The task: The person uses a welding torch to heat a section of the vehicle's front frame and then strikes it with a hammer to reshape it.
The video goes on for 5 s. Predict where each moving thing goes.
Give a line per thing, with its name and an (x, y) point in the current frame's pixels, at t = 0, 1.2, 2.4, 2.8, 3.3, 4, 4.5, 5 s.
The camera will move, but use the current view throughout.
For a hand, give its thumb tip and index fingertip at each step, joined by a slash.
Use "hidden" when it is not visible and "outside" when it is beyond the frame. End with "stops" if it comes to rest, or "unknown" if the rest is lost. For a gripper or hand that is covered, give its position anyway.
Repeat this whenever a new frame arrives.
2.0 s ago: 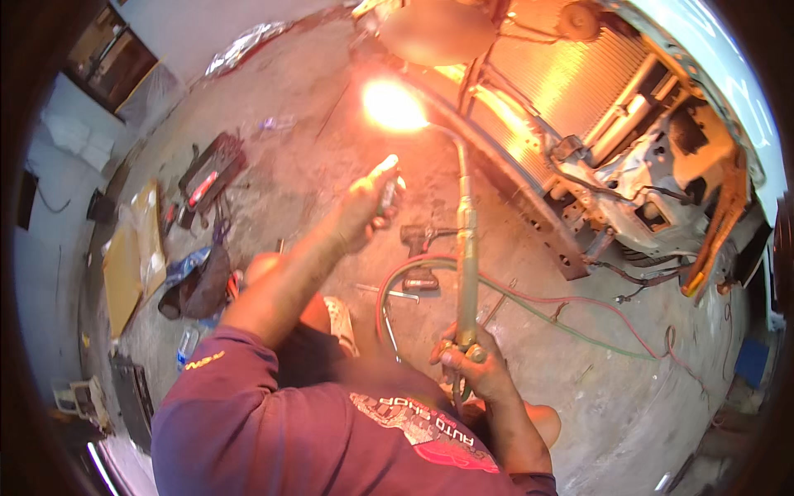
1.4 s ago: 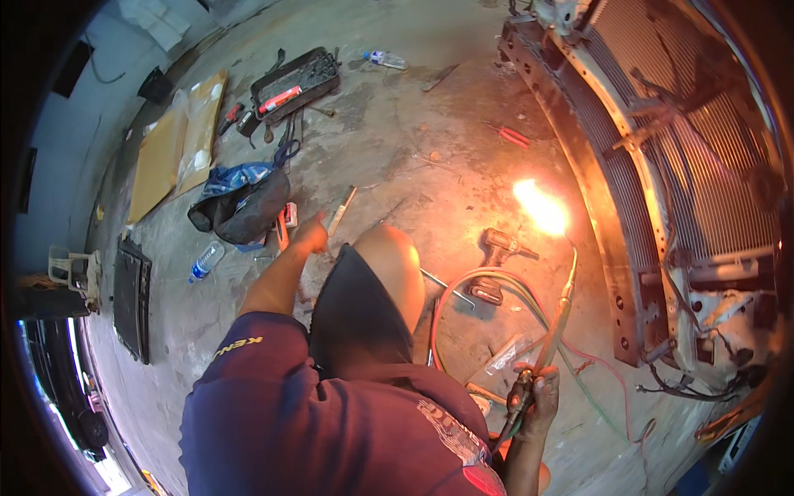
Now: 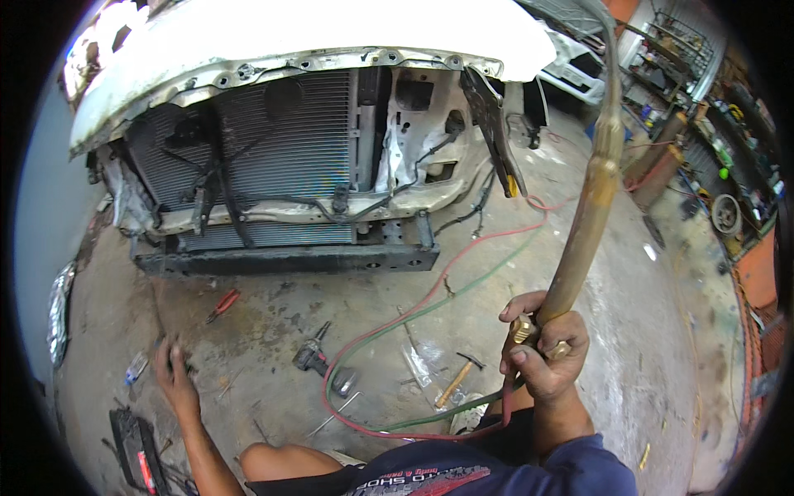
brass welding torch: (593, 211) (529, 209) (521, 203) stops
left hand: (177, 352)/(171, 338) (368, 222)/(359, 205) (369, 223)/(360, 208) (365, 226)/(359, 209) (367, 226)/(364, 208) stops
right hand: (509, 352)/(539, 343) (518, 324)/(536, 313) (515, 314)/(537, 306) stops

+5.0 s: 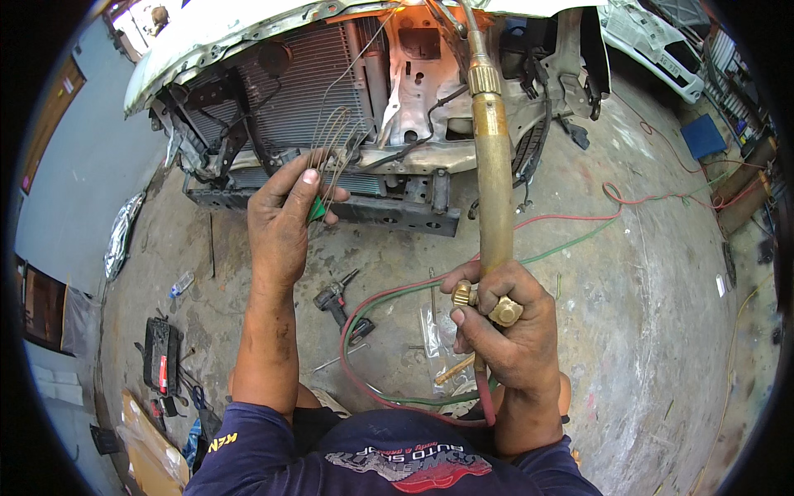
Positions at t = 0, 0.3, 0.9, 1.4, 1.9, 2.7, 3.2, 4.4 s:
bent filler wire: (333, 141) (333, 141) (332, 139) (332, 138) (336, 138) (343, 136) (343, 136) (345, 126)
green lighter: (316, 210) (317, 209) (316, 206) (316, 205) (319, 204) (323, 202) (323, 202) (328, 195)
left hand: (313, 171)/(324, 154) (310, 167)/(320, 151) (312, 167)/(321, 150) (312, 163)/(322, 148) (316, 164)/(325, 147) (320, 162)/(329, 146) (320, 162)/(330, 145) (326, 158)/(337, 139)
right hand: (456, 310)/(484, 311) (458, 311)/(486, 310) (470, 313)/(498, 307) (479, 309)/(505, 303) (470, 310)/(497, 303) (453, 307)/(480, 305) (458, 308)/(482, 310) (441, 302)/(462, 301)

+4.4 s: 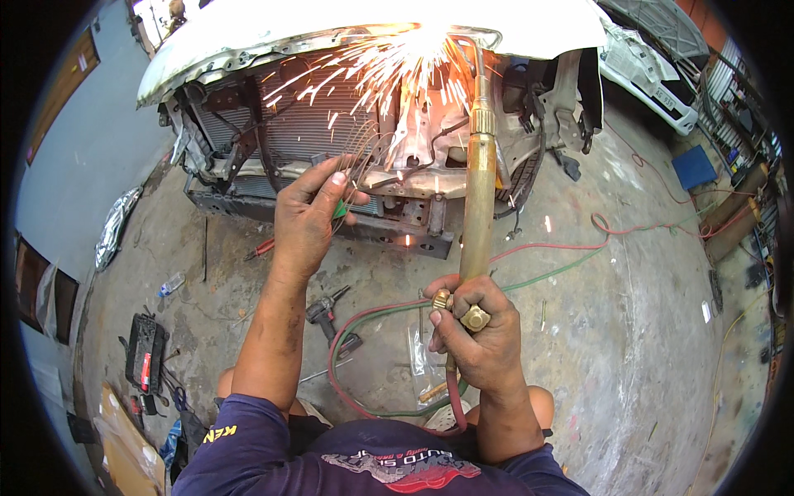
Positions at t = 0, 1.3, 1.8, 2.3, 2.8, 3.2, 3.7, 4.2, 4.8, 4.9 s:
brass welding torch: (480, 186) (537, 193) (505, 183) stops
right hand: (437, 314)/(457, 313) (502, 341)/(523, 338) (471, 325)/(489, 320) (471, 321)/(491, 317) (472, 320)/(492, 316) (473, 321)/(492, 317) (473, 324)/(493, 322) (472, 319)/(492, 317) stops

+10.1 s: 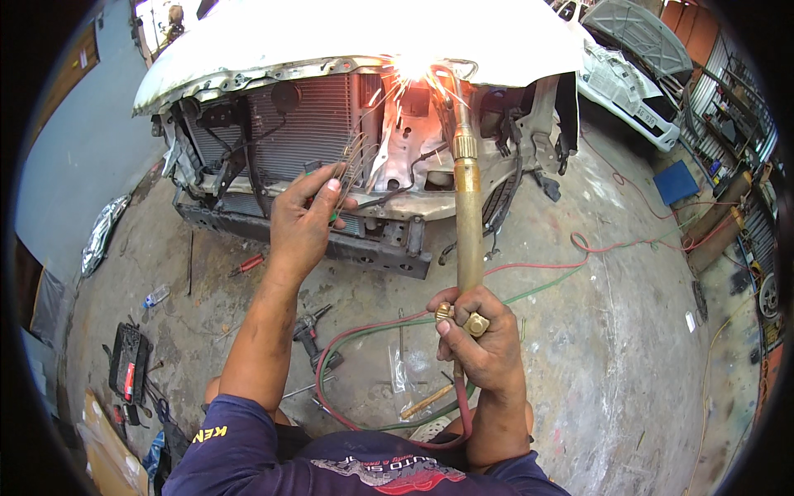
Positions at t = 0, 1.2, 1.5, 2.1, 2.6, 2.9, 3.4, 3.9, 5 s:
right hand: (440, 324)/(456, 321) (448, 325)/(468, 325) (440, 326)/(457, 320) (434, 325)/(451, 325) (426, 322)/(442, 326) (423, 322)/(441, 326) (428, 321)/(445, 324) (431, 322)/(445, 321) (438, 326)/(457, 323)

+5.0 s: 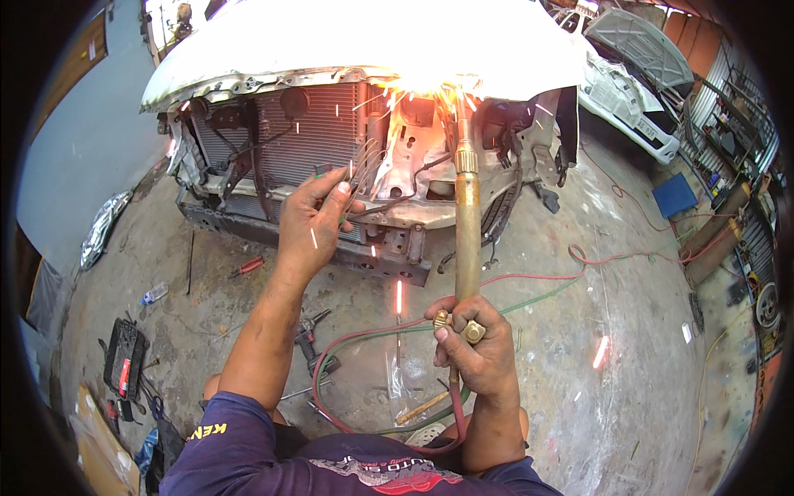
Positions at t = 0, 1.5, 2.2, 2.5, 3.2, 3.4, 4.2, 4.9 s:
brass welding torch: (468, 213) (493, 214) (342, 220) (355, 216) (464, 225) (468, 221) (460, 213) (465, 213)
bent filler wire: (363, 162) (348, 158) (289, 165) (288, 178) (444, 236) (444, 229) (432, 218) (433, 216)
green lighter: (342, 221) (301, 177) hidden hidden (416, 266) (420, 261) (406, 249) (405, 251)
left hand: (345, 185)/(354, 170) (326, 189)/(333, 173) (274, 209)/(279, 185) (271, 219)/(269, 183) (444, 283)/(436, 226) (451, 285)/(441, 221) (439, 279)/(430, 203) (433, 275)/(430, 207)
right hand: (438, 330)/(456, 327) (453, 366)/(477, 360) (394, 385)/(397, 370) (406, 374)/(411, 359) (428, 353)/(441, 345) (420, 346)/(431, 340) (412, 338)/(425, 338) (412, 345)/(428, 340)

